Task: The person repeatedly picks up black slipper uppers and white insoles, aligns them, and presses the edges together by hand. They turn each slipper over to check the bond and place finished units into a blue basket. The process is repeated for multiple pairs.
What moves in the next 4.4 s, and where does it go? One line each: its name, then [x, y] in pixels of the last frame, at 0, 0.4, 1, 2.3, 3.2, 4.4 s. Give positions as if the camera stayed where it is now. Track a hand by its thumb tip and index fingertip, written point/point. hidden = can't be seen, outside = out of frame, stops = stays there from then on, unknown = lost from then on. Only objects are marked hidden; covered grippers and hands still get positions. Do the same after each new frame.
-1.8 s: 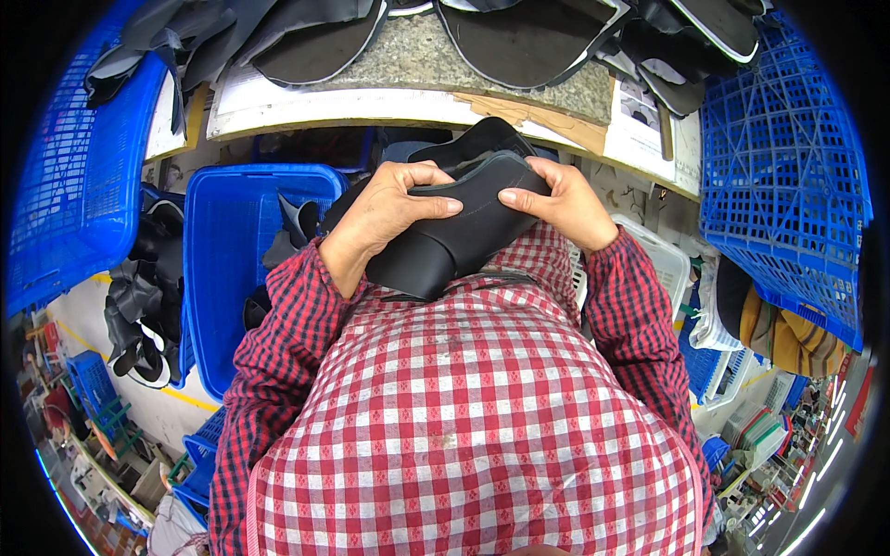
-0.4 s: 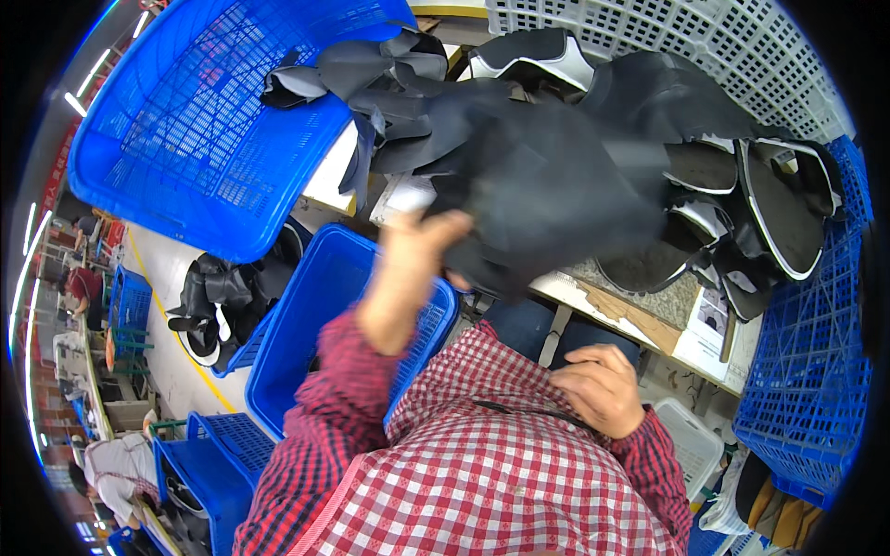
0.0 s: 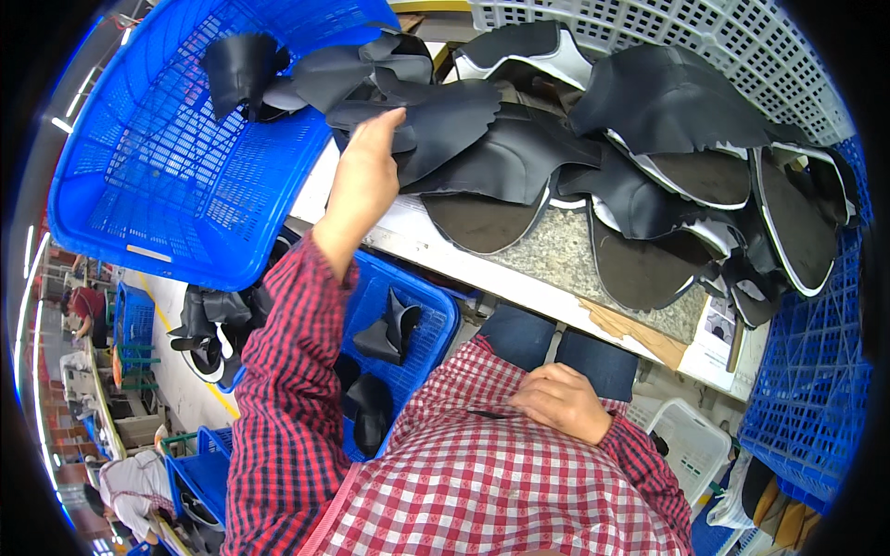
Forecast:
black leather shoe upper with white lining: [424, 128] [394, 146] [621, 287] [679, 303] [611, 278] [619, 336]
left hand: [374, 136]/[382, 100] [327, 177]/[341, 149] [559, 317]/[589, 319] [572, 365]/[638, 376] [556, 332]/[568, 319] [551, 384]/[574, 380]
right hand: [526, 408]/[520, 399] [516, 448]/[513, 441] [645, 379]/[662, 379] [735, 401]/[779, 335] [644, 284]/[659, 280] [629, 388]/[625, 380]

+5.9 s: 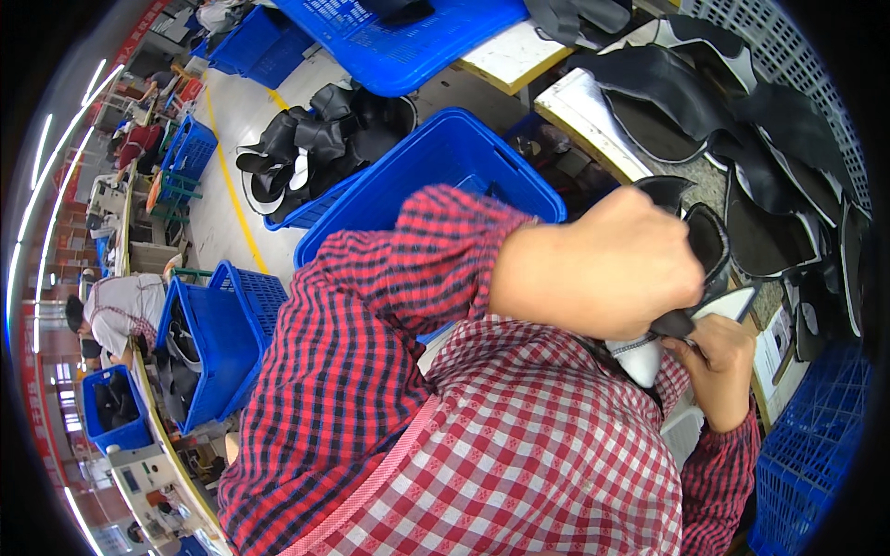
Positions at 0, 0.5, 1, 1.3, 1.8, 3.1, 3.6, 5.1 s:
black leather shoe upper with white lining: [674, 278] [735, 198] [745, 232] [765, 203] [752, 197] [711, 296] [708, 308] [712, 309]
left hand: [644, 297]/[650, 289] [695, 332]/[701, 324] [738, 303]/[738, 297] [765, 300]/[779, 294] [735, 205]/[738, 224] [657, 288]/[670, 266] [678, 329]/[692, 322] [694, 324]/[696, 319]
right hand: [679, 345]/[687, 327] [778, 234]/[773, 232] [747, 286]/[754, 268] [767, 284]/[784, 265] [777, 234]/[772, 227] [701, 330]/[700, 327] [703, 338]/[706, 338] [732, 328]/[735, 326]

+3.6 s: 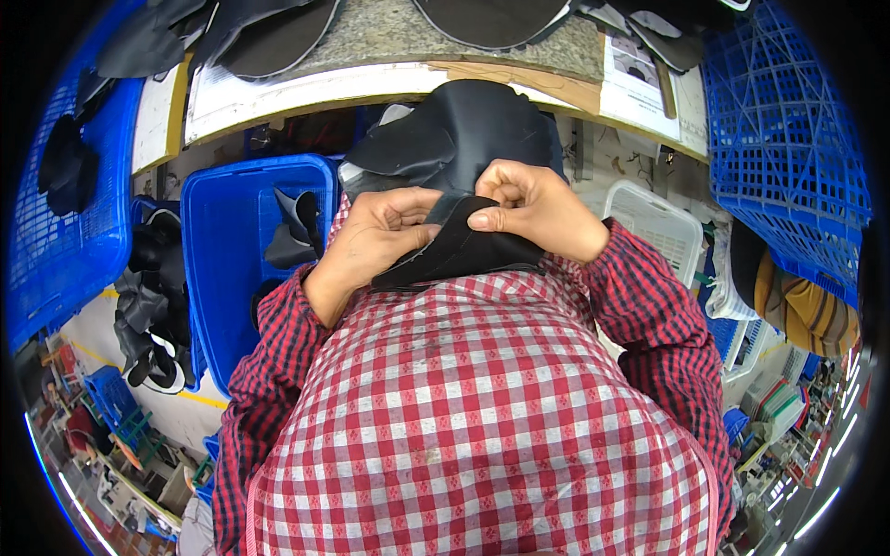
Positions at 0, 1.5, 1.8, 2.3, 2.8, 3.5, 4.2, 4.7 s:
black leather shoe upper with white lining: [452, 174] [460, 170] [465, 163] [449, 190] [437, 195] [429, 199] [407, 205] [405, 212]
left hand: [435, 234]/[451, 205] [449, 211]/[444, 205] [429, 183]/[426, 179] [372, 181]/[393, 167] [371, 160]/[390, 158] [373, 157]/[392, 159] [357, 205]/[347, 173] [358, 220]/[355, 202]
right hand: [470, 221]/[480, 211] [506, 167]/[515, 155] [437, 199]/[441, 157] [486, 244]/[488, 215] [430, 208]/[435, 189] [411, 206]/[416, 195] [376, 212]/[387, 177] [382, 224]/[394, 193]

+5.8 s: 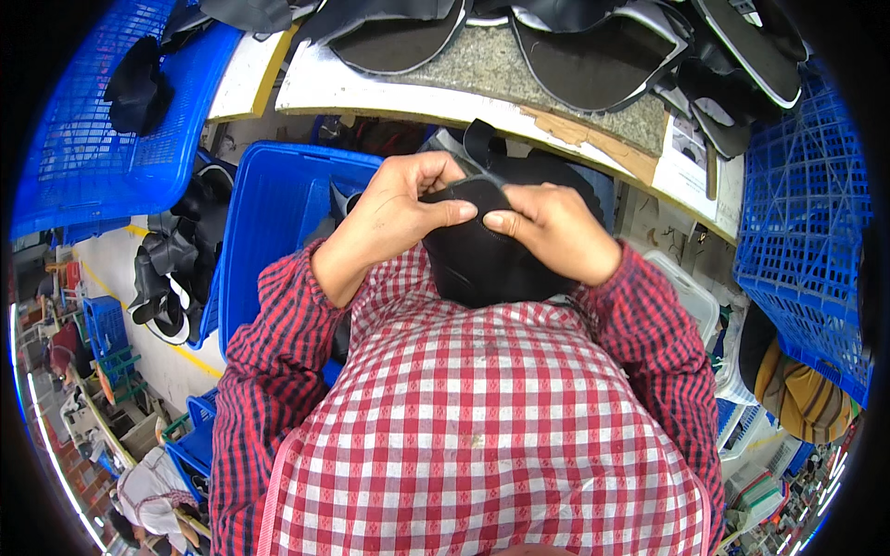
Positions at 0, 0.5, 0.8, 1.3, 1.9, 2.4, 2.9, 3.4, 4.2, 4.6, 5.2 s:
black leather shoe upper with white lining: [498, 225] [518, 228] [523, 225] [529, 210] [499, 144] [516, 189] [520, 220] [459, 220] [440, 227] [469, 223] [500, 194]
left hand: [472, 212]/[467, 201] [485, 197]/[480, 192] [493, 203]/[492, 196] [492, 181]/[485, 179] outside [340, 117]/[368, 111] [476, 288]/[511, 214] [418, 163]/[410, 148] [401, 290]/[422, 261] [435, 285]/[453, 260] [492, 198]/[496, 161]
right hand: [487, 222]/[501, 215] [497, 231]/[516, 220] [497, 233]/[516, 223] [496, 209]/[516, 195] [805, 184]/[787, 172] [626, 202]/[616, 171] [573, 244]/[566, 209] [541, 250]/[557, 217] [538, 289]/[531, 258] [536, 263]/[548, 248] [542, 233]/[541, 216]

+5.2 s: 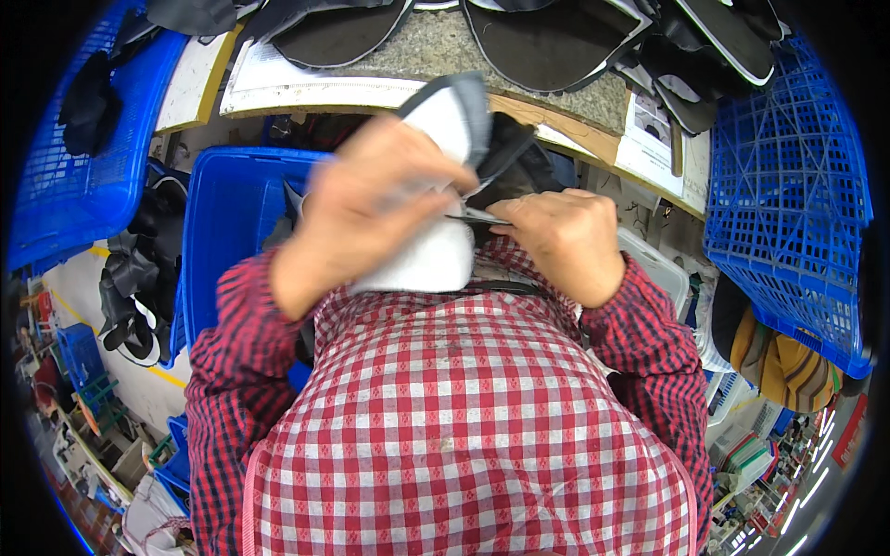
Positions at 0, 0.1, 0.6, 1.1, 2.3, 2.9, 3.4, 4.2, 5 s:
black leather shoe upper with white lining: [452, 188] [452, 186] [554, 171] [592, 201] [585, 214] [461, 192] [449, 196] [444, 213] [447, 210]
left hand: [441, 194]/[444, 153] [430, 139]/[430, 96] [532, 211]/[548, 163] [595, 152]/[591, 146] [560, 230]/[566, 206] [443, 187]/[453, 174] [465, 185]/[466, 190] [439, 212]/[454, 201] [443, 215]/[456, 202]
right hand: [501, 226]/[500, 208] [505, 214]/[502, 196] [563, 205]/[560, 200] [559, 252]/[562, 243] [577, 212]/[556, 190] [497, 212]/[491, 194] [490, 216]/[488, 208] [479, 209]/[494, 197] [477, 205]/[495, 194]

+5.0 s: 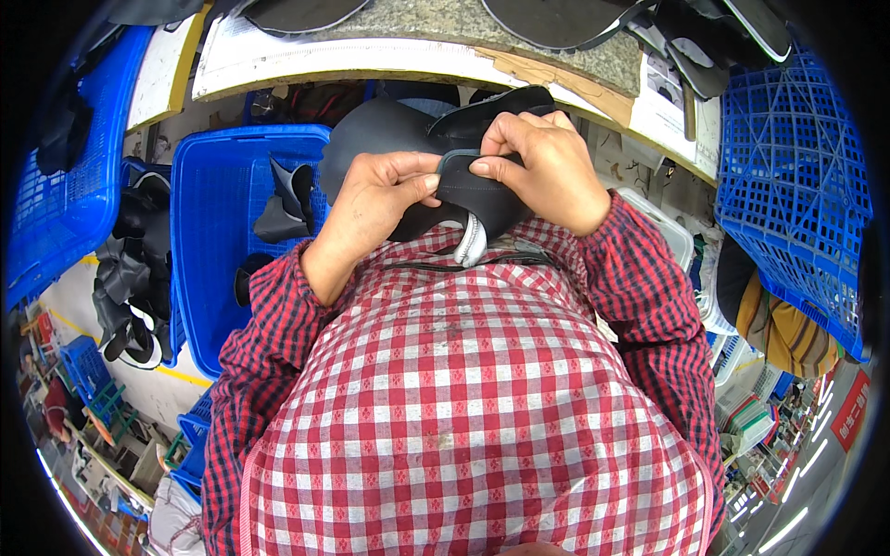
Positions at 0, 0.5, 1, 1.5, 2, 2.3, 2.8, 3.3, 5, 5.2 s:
black leather shoe upper with white lining: [442, 175] [437, 170] [420, 179] [432, 173] [467, 165] [462, 172] [471, 168] [464, 168] hidden hidden
left hand: [438, 181]/[453, 166] [431, 180]/[438, 167] [430, 217]/[438, 195] [430, 143]/[444, 138] [451, 131]/[464, 123] [468, 154]/[482, 145] [454, 188]/[460, 174] [499, 114]/[491, 106] unknown
right hand: [476, 168]/[496, 156] [485, 152]/[514, 112] [487, 177]/[498, 128] [494, 154]/[518, 134] [506, 145]/[528, 109] [499, 156]/[521, 142] [499, 164]/[506, 138] [485, 152]/[501, 123] [430, 98]/[428, 93] outside

